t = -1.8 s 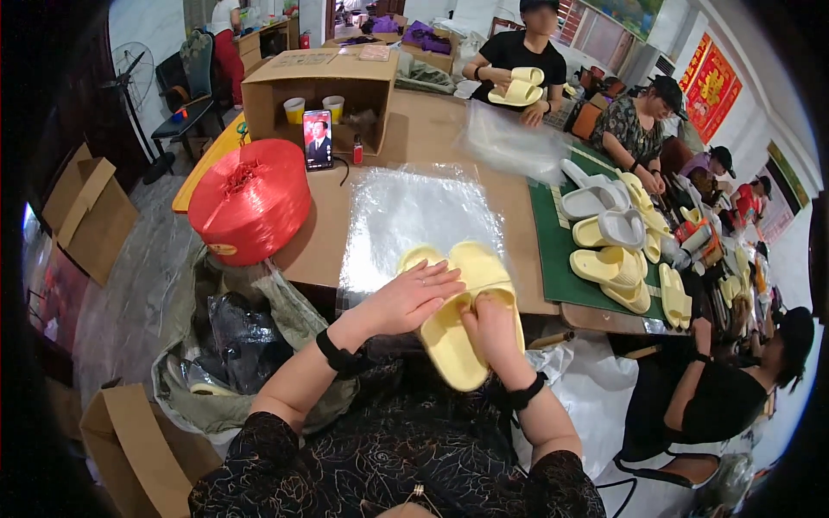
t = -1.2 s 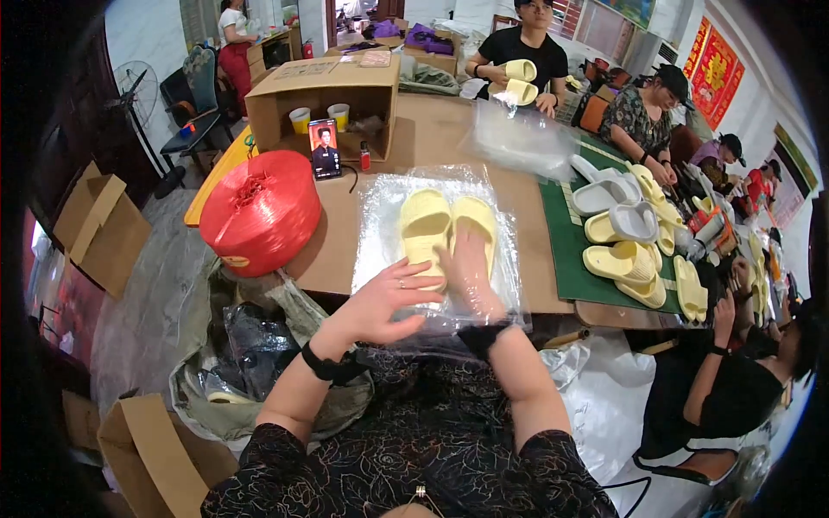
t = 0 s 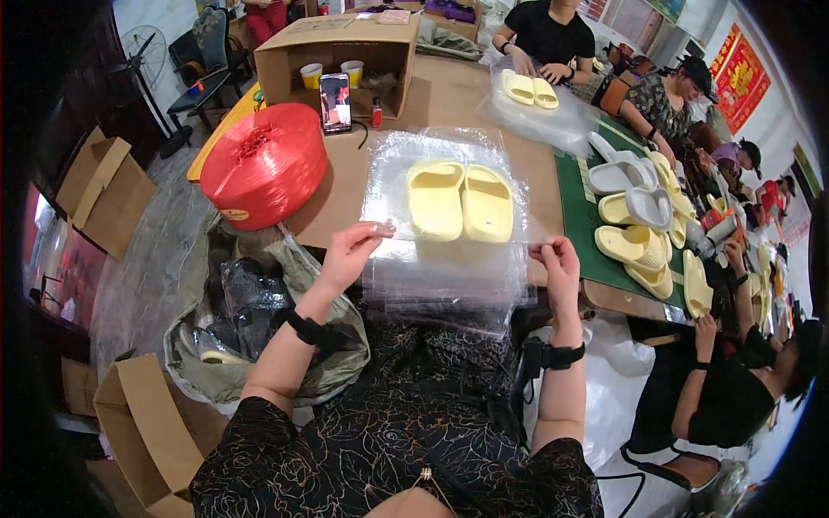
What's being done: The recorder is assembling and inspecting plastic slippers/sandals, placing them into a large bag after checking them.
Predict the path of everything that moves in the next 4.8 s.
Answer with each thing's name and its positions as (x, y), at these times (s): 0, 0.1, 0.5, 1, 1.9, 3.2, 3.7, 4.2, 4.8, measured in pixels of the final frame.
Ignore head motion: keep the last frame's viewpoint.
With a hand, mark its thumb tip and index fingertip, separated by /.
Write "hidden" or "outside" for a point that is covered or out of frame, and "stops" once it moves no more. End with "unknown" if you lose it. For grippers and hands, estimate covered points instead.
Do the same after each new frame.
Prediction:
pair of yellow slippers: (461, 202) (463, 209) (463, 219) (450, 208) (229, 300) (232, 254) (219, 267) stops
pair of yellow slippers: (631, 246) (631, 246) (631, 246) (631, 246) (631, 246) (634, 249) (634, 241) (620, 168) (489, 191)
clear plastic bag: (456, 205) (459, 207) (459, 212) (448, 203) (231, 302) (234, 259) (224, 273) stops
left hand: (380, 241)/(389, 236) (386, 249)/(394, 243) (376, 246)/(385, 237) (412, 248)/(423, 245) (213, 320)/(224, 309) (246, 263)/(232, 261) (427, 266)/(430, 233) (431, 264)/(432, 231) (435, 263)/(435, 227)
right hand: (545, 244)/(542, 243) (548, 243)/(546, 242) (502, 256)/(509, 240) (493, 270)/(521, 238) (439, 303)/(437, 289) (601, 238)/(621, 249) (620, 237)/(634, 245) (621, 197)/(639, 175) (529, 207)/(532, 190)

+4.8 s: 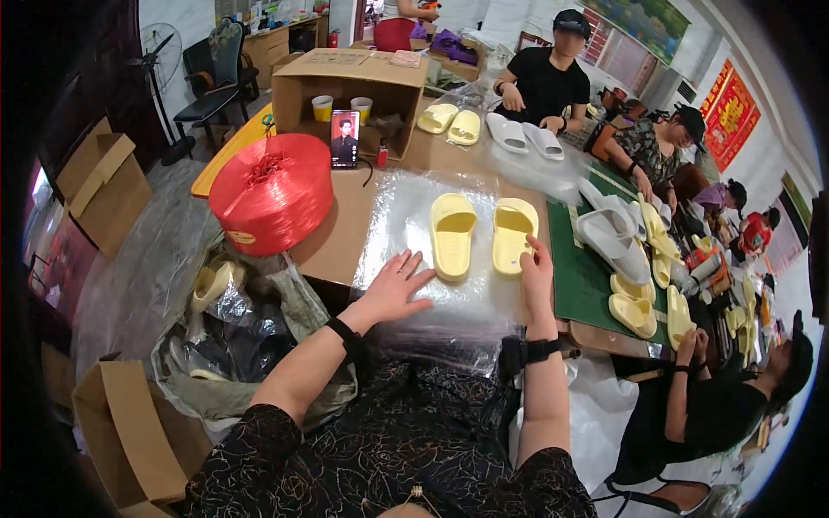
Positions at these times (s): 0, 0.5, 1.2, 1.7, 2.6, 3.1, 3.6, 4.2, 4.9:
pair of yellow slippers: (483, 236) (471, 235) (491, 237) (503, 258) (580, 312) (573, 320) (518, 330) (500, 334) (470, 293)
left hand: (429, 302)/(430, 268) (430, 304)/(430, 269) (432, 304)/(433, 271) (429, 303)/(430, 270) (434, 306)/(437, 282) (435, 289)/(443, 280) (433, 271)/(441, 266) (445, 318)/(459, 280) (463, 320)/(490, 303)
right hand: (520, 252)/(523, 236) (459, 237)/(487, 226) (490, 232)/(498, 243) (501, 252)/(519, 259) (583, 316)/(578, 308) (575, 328)/(572, 319) (525, 342)/(533, 332) (499, 335)/(509, 343) (469, 301)/(472, 302)

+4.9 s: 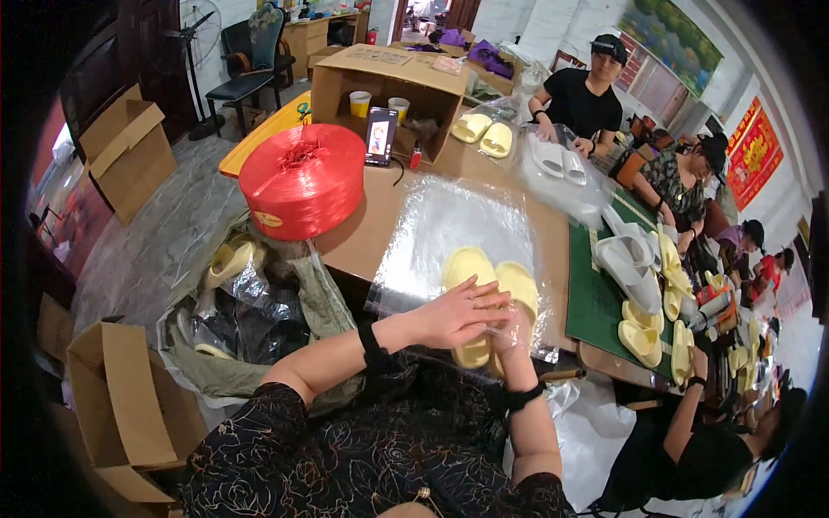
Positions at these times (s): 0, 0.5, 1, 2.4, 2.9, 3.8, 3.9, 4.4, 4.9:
pair of yellow slippers: (490, 303) (475, 257) (472, 259) (491, 240) (475, 262) (484, 266) (484, 254) (427, 262) (252, 302)
clear plastic bag: (460, 269) (479, 267) (468, 267) (484, 242) (470, 265) (480, 261) (481, 249) (427, 257) (251, 293)
left hand: (481, 328)/(509, 315) (439, 337)/(471, 311) (413, 257)/(408, 295) (429, 246)/(435, 237) (410, 295)/(411, 292) (415, 272)/(423, 271) (413, 268)/(423, 266) (390, 308)/(404, 299) (221, 336)/(227, 317)
right hand: (487, 311)/(489, 312) (469, 263)/(486, 254) (520, 329)/(538, 310) (548, 268)/(539, 270) (511, 324)/(507, 319) (503, 303)/(513, 289) (499, 305)/(514, 289) (445, 323)/(460, 302) (451, 332)/(454, 312)

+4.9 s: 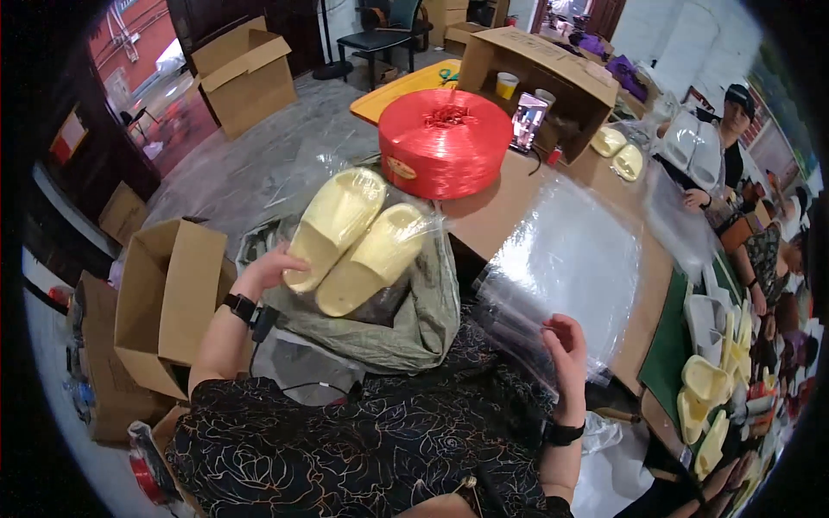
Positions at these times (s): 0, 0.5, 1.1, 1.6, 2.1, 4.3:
pair of yellow slippers: (356, 242) (387, 268) (378, 268) stops
pair of yellow slippers: (706, 381) (706, 381) (706, 381) (706, 381) (705, 383) (609, 282)
clear plastic bag: (359, 233) (387, 260) stops
left hand: (311, 265)/(322, 249) (354, 306)/(336, 295) (390, 292)/(400, 257) (540, 309)/(562, 286) (538, 318)/(557, 295) (534, 325)/(562, 292)
right hand: (544, 335)/(553, 317) (559, 332)/(560, 327) (565, 342)/(582, 330) (564, 343)/(586, 327) (697, 378)/(691, 376) (609, 273)/(616, 281)

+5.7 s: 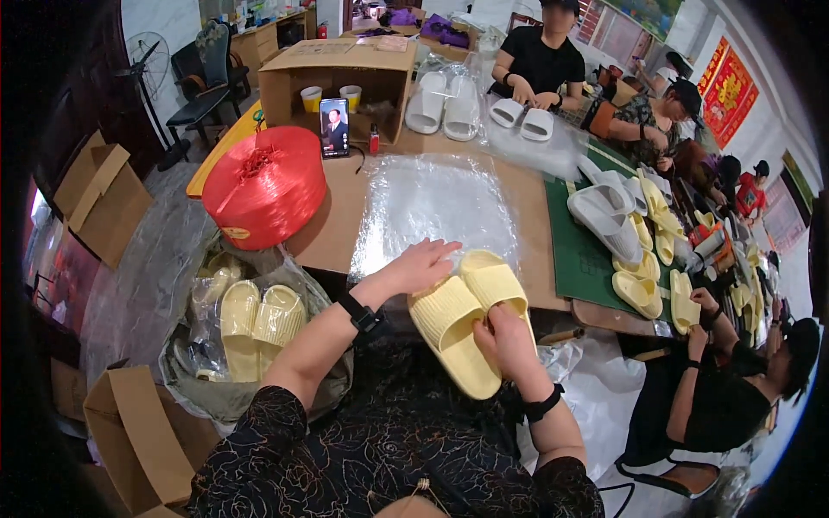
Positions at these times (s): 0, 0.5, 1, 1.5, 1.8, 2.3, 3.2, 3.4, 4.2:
pair of yellow slippers: (471, 319) (461, 264) (451, 222) (449, 230) (449, 230) (447, 231) (458, 229) (461, 243) (447, 232)
clear plastic bag: (435, 233) (438, 244) (443, 241) (447, 245) (443, 241) (443, 241) (458, 229) (459, 238) (447, 227)
left hand: (449, 262)/(458, 244) (455, 289)/(479, 270) (425, 288)/(453, 261) (400, 251)/(380, 278) (392, 271)/(384, 281) (385, 272)/(384, 278) (389, 254)/(391, 248) (401, 269)/(402, 268) (405, 276)/(413, 264)
right hand: (480, 321)/(492, 321) (462, 262)/(461, 260) (443, 234)/(458, 218) (536, 274)/(532, 275) (500, 290)/(502, 287) (499, 284)/(499, 283) (533, 252)/(534, 251) (518, 260)/(520, 255) (480, 291)/(488, 264)

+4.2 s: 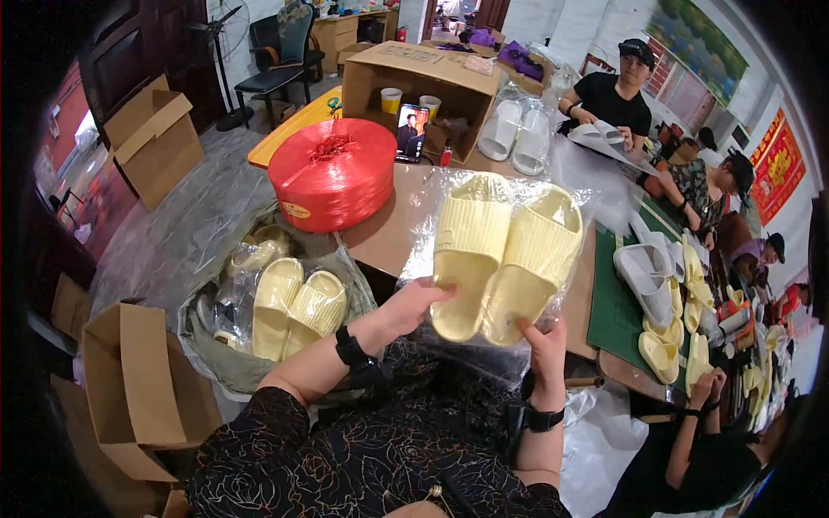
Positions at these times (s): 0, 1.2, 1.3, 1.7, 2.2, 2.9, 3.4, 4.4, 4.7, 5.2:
pair of yellow slippers: (504, 259) (226, 263) (248, 251) (243, 259) (237, 261) stops
pair of grey slippers: (645, 281) (645, 281) (645, 281) (645, 281) (645, 281) (645, 279) (650, 254) (514, 262) (511, 259) (504, 252)
clear plastic bag: (503, 254) (228, 263) (250, 251) (248, 259) (241, 263) stops
left hand: (455, 291)/(464, 282) (239, 288)/(242, 277) (235, 266)/(242, 264) (232, 276)/(238, 291) (402, 280)/(403, 241) (459, 314)/(463, 283) (469, 313)/(476, 281) (468, 314)/(470, 279) stops
right hand: (521, 321)/(533, 297) (499, 332)/(502, 324) (512, 334)/(515, 327) (518, 328)/(522, 323) (501, 331)/(518, 311) (630, 280)/(630, 276) (662, 263)/(659, 262) (559, 281)/(552, 283) (521, 280)/(541, 269) (499, 253)/(521, 251)

